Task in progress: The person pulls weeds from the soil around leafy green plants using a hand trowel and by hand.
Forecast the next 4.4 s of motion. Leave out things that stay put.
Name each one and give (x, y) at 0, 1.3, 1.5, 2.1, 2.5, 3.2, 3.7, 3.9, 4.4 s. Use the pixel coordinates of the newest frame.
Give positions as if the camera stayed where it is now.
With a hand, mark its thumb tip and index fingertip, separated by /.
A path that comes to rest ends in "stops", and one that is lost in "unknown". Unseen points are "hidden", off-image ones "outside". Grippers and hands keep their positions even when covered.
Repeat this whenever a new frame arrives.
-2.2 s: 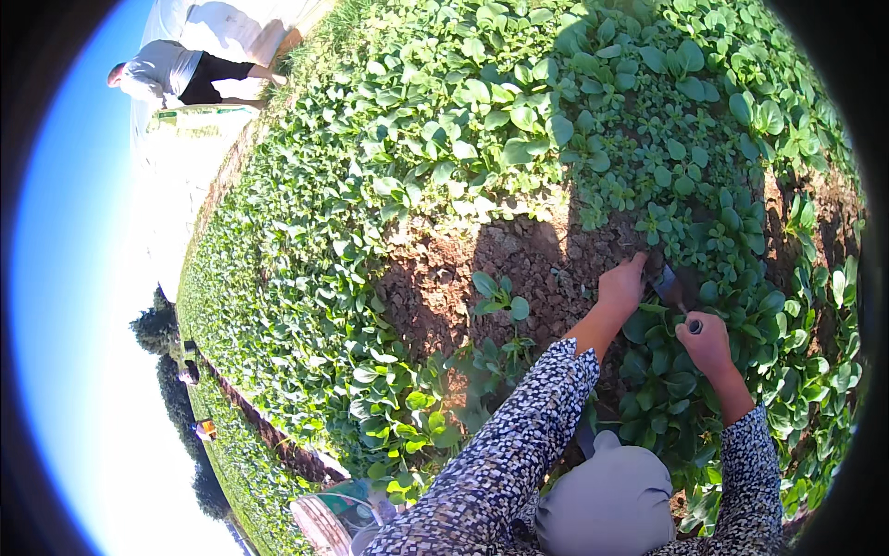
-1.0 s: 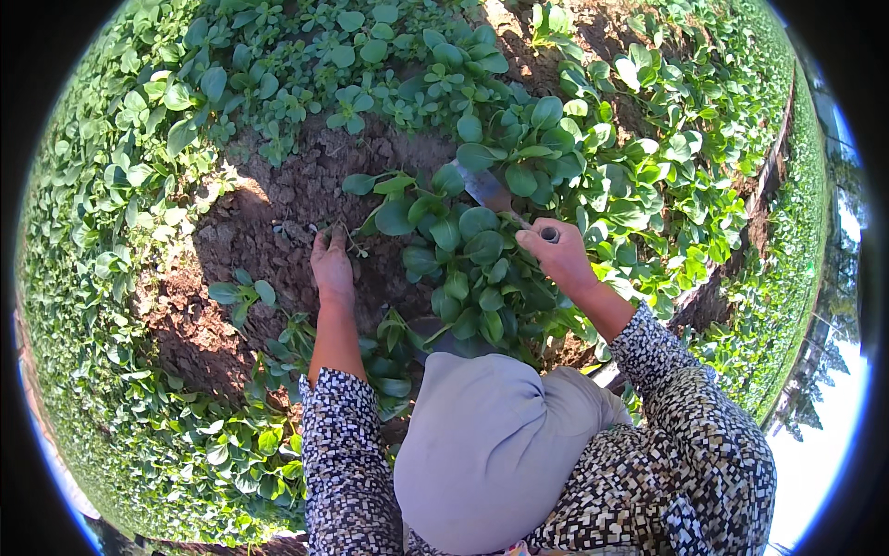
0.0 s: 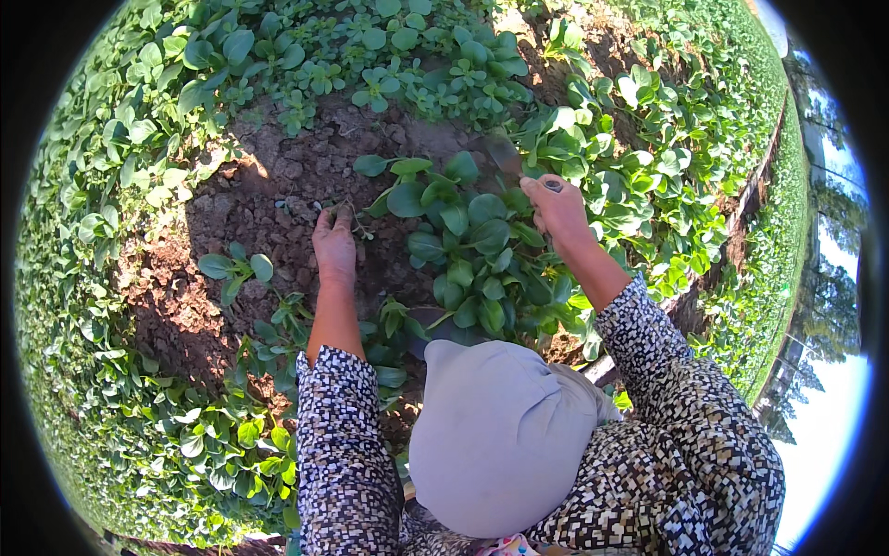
small metal hand trowel: (511, 164) (507, 178) (495, 166) (481, 158) (459, 157) (442, 142) (495, 121) (493, 115) (477, 102)
right hand: (525, 180)/(533, 198) (520, 200)/(532, 220) (505, 190)/(515, 206) (487, 173)/(500, 185) (464, 170)/(475, 178) (445, 142)/(452, 145) (497, 125)/(507, 142) (493, 120)/(505, 138) (462, 103)/(467, 122)

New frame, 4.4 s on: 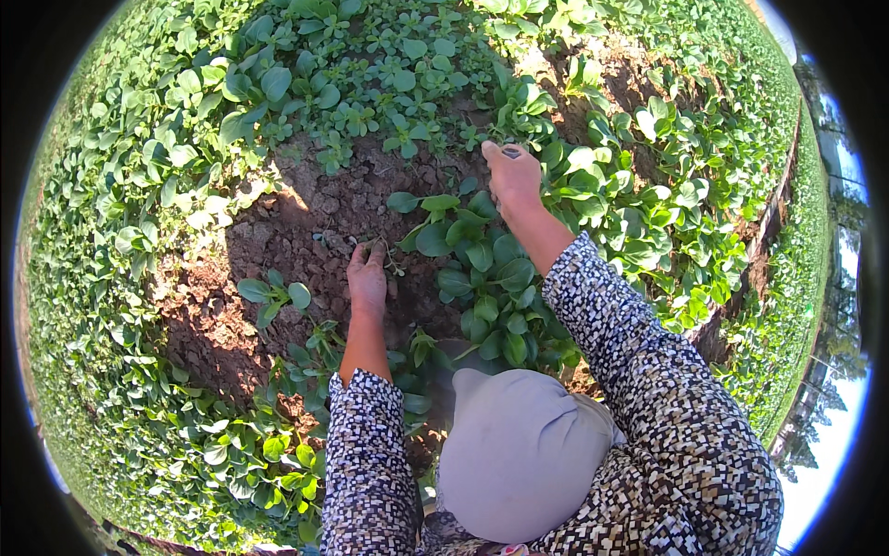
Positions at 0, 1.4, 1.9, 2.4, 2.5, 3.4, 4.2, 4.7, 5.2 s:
bunch of small-leaved weeds: hidden hidden hidden hidden (427, 125) (427, 125) (423, 93) (479, 138) (522, 108)
right hand: (486, 146)/(491, 164) (495, 93)/(502, 84) (508, 92)/(504, 91) (509, 102)/(512, 99) (511, 100)/(513, 98) (450, 164)/(441, 116) (417, 104)/(419, 104) (514, 164)/(500, 128) (534, 114)/(529, 113)

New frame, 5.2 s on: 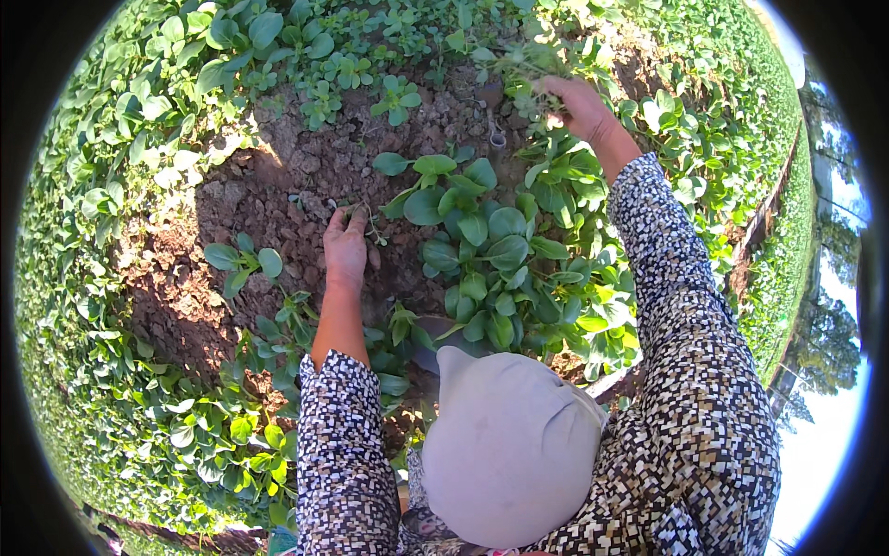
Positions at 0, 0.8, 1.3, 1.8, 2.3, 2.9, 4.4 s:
small metal hand trowel: (492, 114) (492, 114) (492, 114) (492, 114) (495, 127) (475, 104) (450, 135)
bunch of small-leaved weeds: (528, 76) (433, 67) (434, 86) (312, 227) (325, 230) (333, 227) (339, 222)
left hand: (362, 208)/(367, 207) (359, 208)/(364, 211) (365, 202)/(368, 195) (305, 212)/(321, 210) (337, 217)/(326, 211) stops
right hand: (541, 84)/(534, 83) (447, 98)/(458, 84) (432, 133)/(433, 121) (489, 145)/(504, 110) (491, 154)/(501, 165) (476, 131)/(482, 138) (462, 159)/(473, 172)

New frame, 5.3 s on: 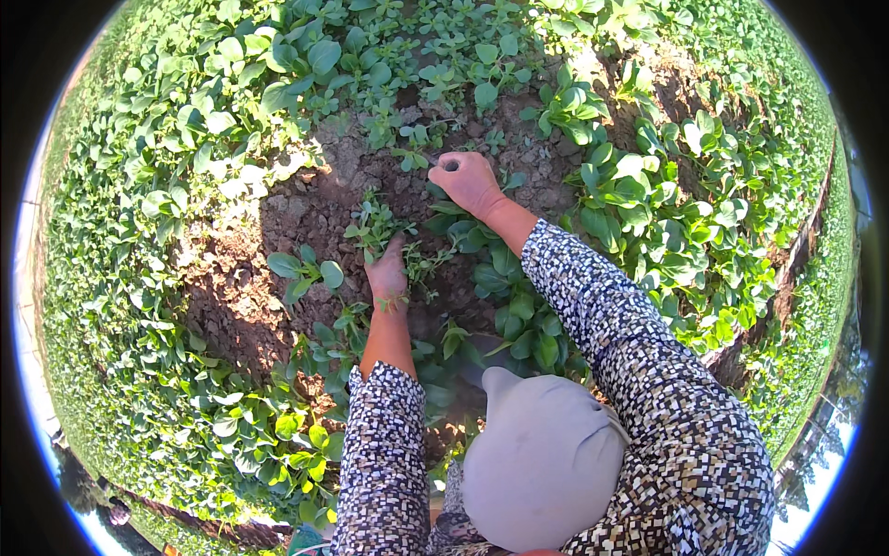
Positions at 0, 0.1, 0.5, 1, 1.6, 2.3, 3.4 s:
small metal hand trowel: (432, 160) (431, 166) (413, 177) stops
leafy clump of green weeds: (417, 122) (417, 122) (417, 122) (446, 108) (478, 94) (474, 70) (539, 76)
right hand: (442, 174)/(452, 178) (445, 183)/(451, 192) (404, 190)/(414, 197) (367, 142)/(398, 85) (477, 98)/(496, 78) (466, 82)/(482, 61) (531, 87)/(528, 77)

